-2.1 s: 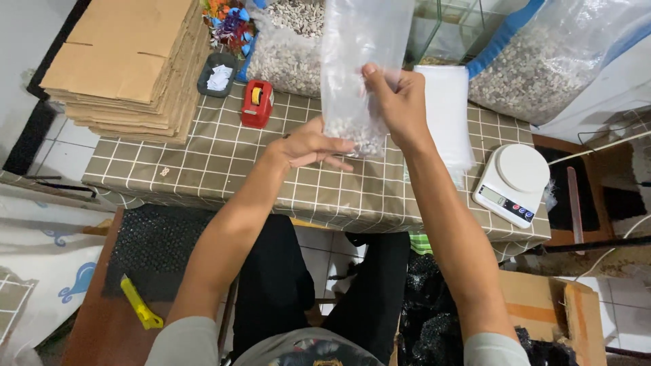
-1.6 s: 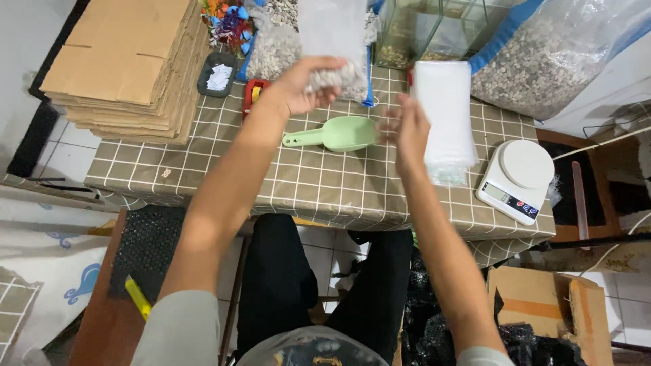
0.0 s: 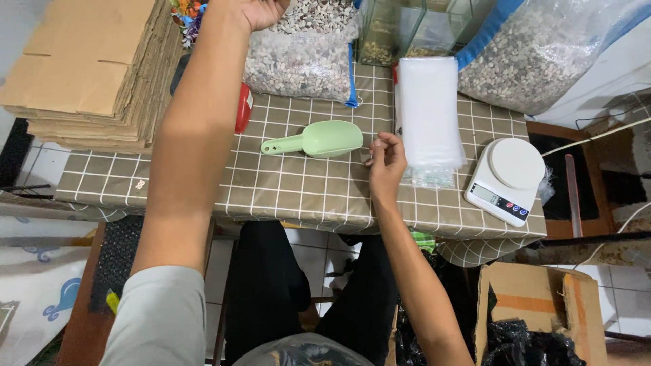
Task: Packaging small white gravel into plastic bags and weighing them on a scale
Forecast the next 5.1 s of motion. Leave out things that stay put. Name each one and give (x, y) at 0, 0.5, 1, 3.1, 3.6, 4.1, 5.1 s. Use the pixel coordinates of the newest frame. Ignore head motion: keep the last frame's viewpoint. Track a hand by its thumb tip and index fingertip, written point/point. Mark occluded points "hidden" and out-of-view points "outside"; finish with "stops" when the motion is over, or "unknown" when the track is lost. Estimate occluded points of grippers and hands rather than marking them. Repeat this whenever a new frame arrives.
small clear plastic bag of gravel: hidden (311, 16) (336, 124) hidden hidden hidden (574, 136)
right hand: (378, 142)/(380, 135) (381, 134)/(380, 129) (386, 93)/(349, 87) unknown

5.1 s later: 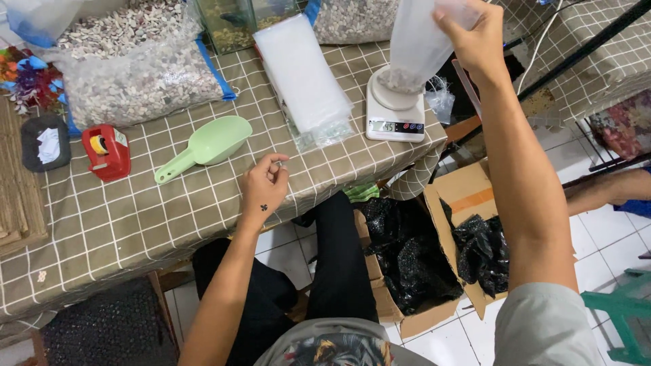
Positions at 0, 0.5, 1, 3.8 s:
small clear plastic bag of gravel: (419, 46) (420, 46) (421, 49) (438, 53)
light green plastic scoop: (210, 145) (210, 145) (210, 145) (117, 44)
left hand: (282, 169)/(287, 162) (282, 170)/(288, 164) (282, 171)/(290, 165) (120, 61)/(110, 56)
right hand: (434, 12)/(436, 10) (444, 7)/outside (453, 3)/(458, 2) (472, 9)/(471, 11)

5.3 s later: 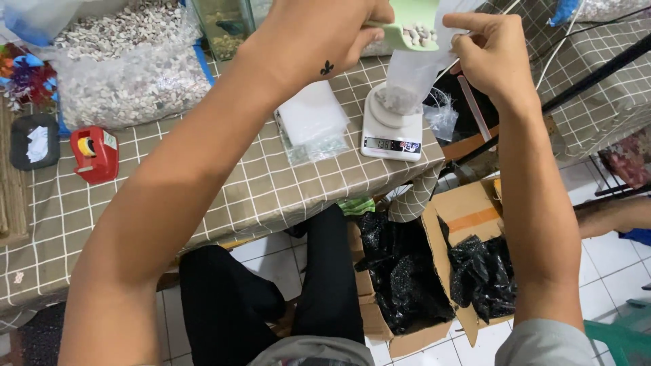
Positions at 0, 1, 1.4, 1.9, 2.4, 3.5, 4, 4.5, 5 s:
small clear plastic bag of gravel: (415, 73) (415, 73) (417, 70) (419, 71) (421, 69) (427, 52) (438, 19) (459, 131) (206, 216)
light green plastic scoop: (409, 25) (406, 23) (407, 22) (409, 24) (407, 25) hidden hidden (104, 46) outside
left hand: (374, 37)/(383, 23) (371, 37)/(377, 20) (368, 32)/(371, 9) (373, 37)/(381, 17) (369, 35)/(371, 30) unknown
right hand: (463, 43)/(441, 22) (457, 36)/(443, 14) (458, 25)/(444, 11) (460, 26)/(445, 13) (456, 19)/(445, 36) (467, 13)/(452, 28) (476, 34)/(471, 38) (522, 110)/(507, 102) (246, 205)/(235, 202)

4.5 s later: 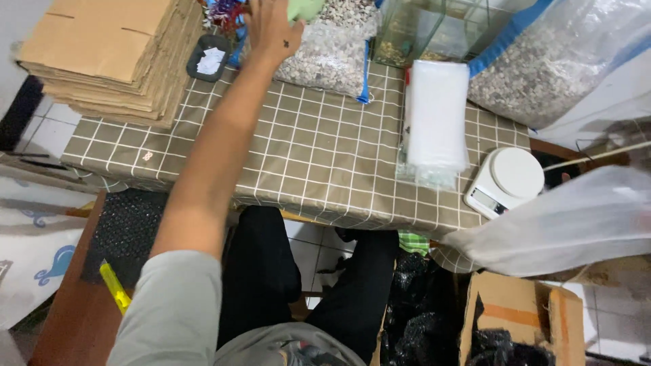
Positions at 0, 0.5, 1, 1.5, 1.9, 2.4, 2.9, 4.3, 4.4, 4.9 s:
small clear plastic bag of gravel: (559, 226) (361, 188) (327, 150) (335, 146) (334, 133) (336, 128) (314, 176) (322, 227) (317, 227) (322, 236)
light green plastic scoop: (303, 9) (227, 36) (227, 36) (227, 36) (227, 36) (227, 36) (227, 36) hidden hidden hidden
left hand: (303, 20)/outside (331, 204)/(372, 151) (310, 129)/(301, 120) (315, 119)/(311, 121) (311, 138)/(279, 57) (312, 168)/(321, 192) (270, 171)/(294, 170) (316, 225)/(321, 200) (320, 229)/(322, 202) (309, 225)/(312, 204)
right hand: (645, 239)/(627, 223) (404, 196)/(393, 189) (361, 139)/(367, 140) (351, 171)/(382, 119) (346, 153)/(344, 164) (370, 146)/(363, 152) (356, 195)/(349, 209) (329, 225)/(337, 190) (319, 232)/(329, 193) (331, 205)/(324, 199)

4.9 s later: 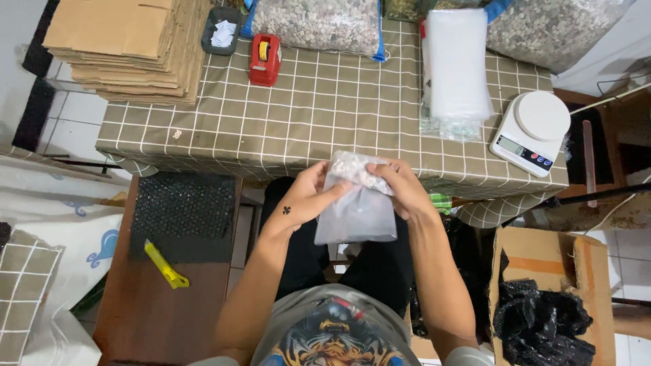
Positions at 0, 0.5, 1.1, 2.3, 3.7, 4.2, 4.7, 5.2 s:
left hand: (345, 186)/(345, 167) (342, 201)/(341, 157) (338, 171)/(334, 176) (348, 163)/(351, 157) (349, 180)/(343, 166) (345, 177)/(338, 162) (342, 179)/(343, 158) (339, 167)/(339, 154)
right hand: (364, 166)/(355, 161) (353, 197)/(356, 163) (352, 198)/(356, 167) (351, 182)/(361, 150) (357, 193)/(356, 170) (367, 181)/(365, 162) (363, 182)/(363, 158) (368, 194)/(354, 175)

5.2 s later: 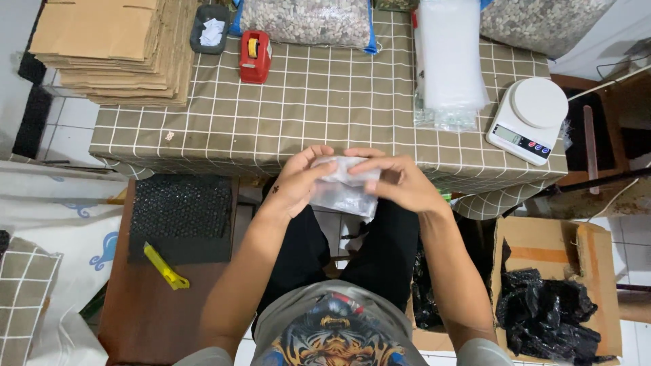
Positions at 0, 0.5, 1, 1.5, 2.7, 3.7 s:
small clear plastic bag of gravel: (344, 183) (347, 170) (347, 167) (350, 152) (338, 80) (341, 82)
left hand: (332, 163)/(332, 150) (333, 177)/(334, 137) (343, 173)/(346, 152) (343, 170)/(349, 149) (317, 63)/(319, 75) (344, 92)/(342, 63)
right hand: (361, 190)/(347, 171) (359, 175)/(358, 145) (365, 174)/(362, 147) (360, 150)/(363, 141) (353, 86)/(353, 80) (350, 81)/(350, 70)

